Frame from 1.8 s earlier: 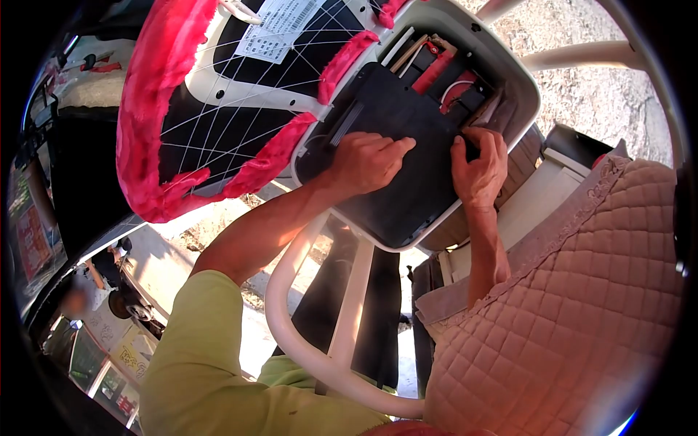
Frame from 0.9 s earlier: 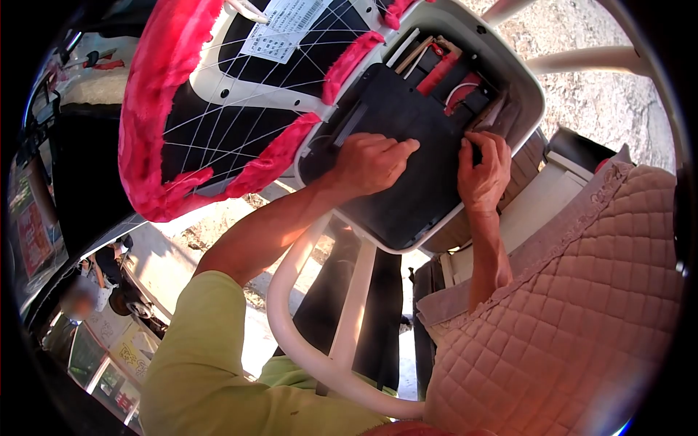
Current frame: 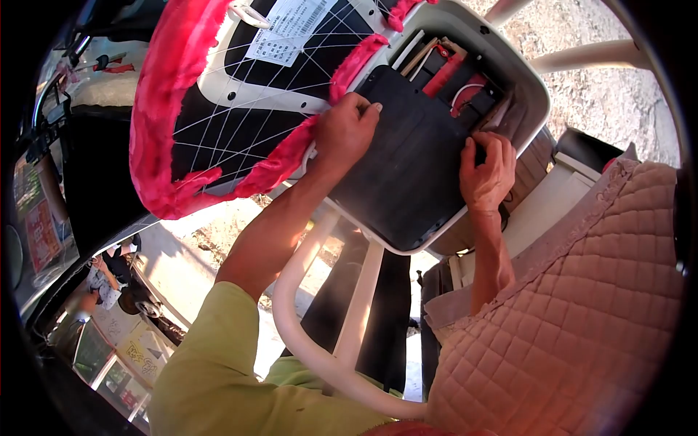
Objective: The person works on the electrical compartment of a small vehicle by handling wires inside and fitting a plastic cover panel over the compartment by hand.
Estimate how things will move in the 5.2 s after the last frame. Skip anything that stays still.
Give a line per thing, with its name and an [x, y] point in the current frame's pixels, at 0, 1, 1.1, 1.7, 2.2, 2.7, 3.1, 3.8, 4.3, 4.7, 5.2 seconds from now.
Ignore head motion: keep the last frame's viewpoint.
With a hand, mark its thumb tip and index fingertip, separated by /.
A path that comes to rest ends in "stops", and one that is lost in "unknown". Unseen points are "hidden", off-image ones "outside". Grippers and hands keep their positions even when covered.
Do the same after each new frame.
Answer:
black plastic cover panel: [397, 160] [400, 160] [400, 159] [395, 160] [381, 170] [385, 174] [387, 178] [389, 202] [406, 181] [392, 197] [400, 179]
left hand: [377, 107]/[366, 110] [379, 104]/[367, 112] [378, 104]/[367, 112] [349, 121]/[347, 126] [321, 187]/[327, 192] [339, 182]/[349, 200] [339, 188]/[350, 205] [315, 174]/[356, 170] [308, 147]/[348, 162] [329, 152]/[352, 163] [391, 167]/[392, 152]
right hand: [473, 140]/[479, 138] [474, 141]/[478, 137] [474, 141]/[478, 137] [471, 142]/[478, 139] [467, 147]/[476, 142] [469, 148]/[476, 145] [467, 155]/[478, 149] [362, 207]/[360, 189] [340, 184]/[332, 176] [365, 189]/[360, 168] [453, 138]/[454, 106]

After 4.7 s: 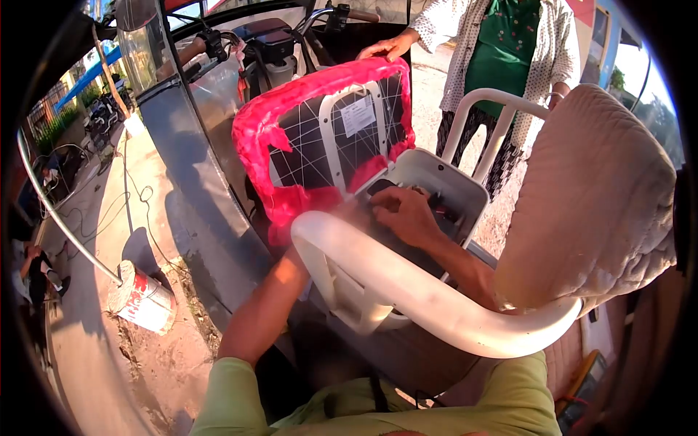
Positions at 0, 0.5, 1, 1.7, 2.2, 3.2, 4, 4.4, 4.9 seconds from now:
left hand: [350, 201]/[362, 219] [392, 221]/[391, 215] [386, 228]/[386, 223] [388, 224]/[386, 221] [389, 222]/[384, 222] [388, 221]/[384, 220] [389, 220]/[383, 220] [387, 225]/[383, 223] [380, 233]/[378, 228]
right hand: [379, 211]/[376, 200] [432, 182]/[429, 174] [407, 189]/[405, 182] [408, 189]/[406, 184] [409, 190]/[405, 182] [405, 192]/[405, 189] stops

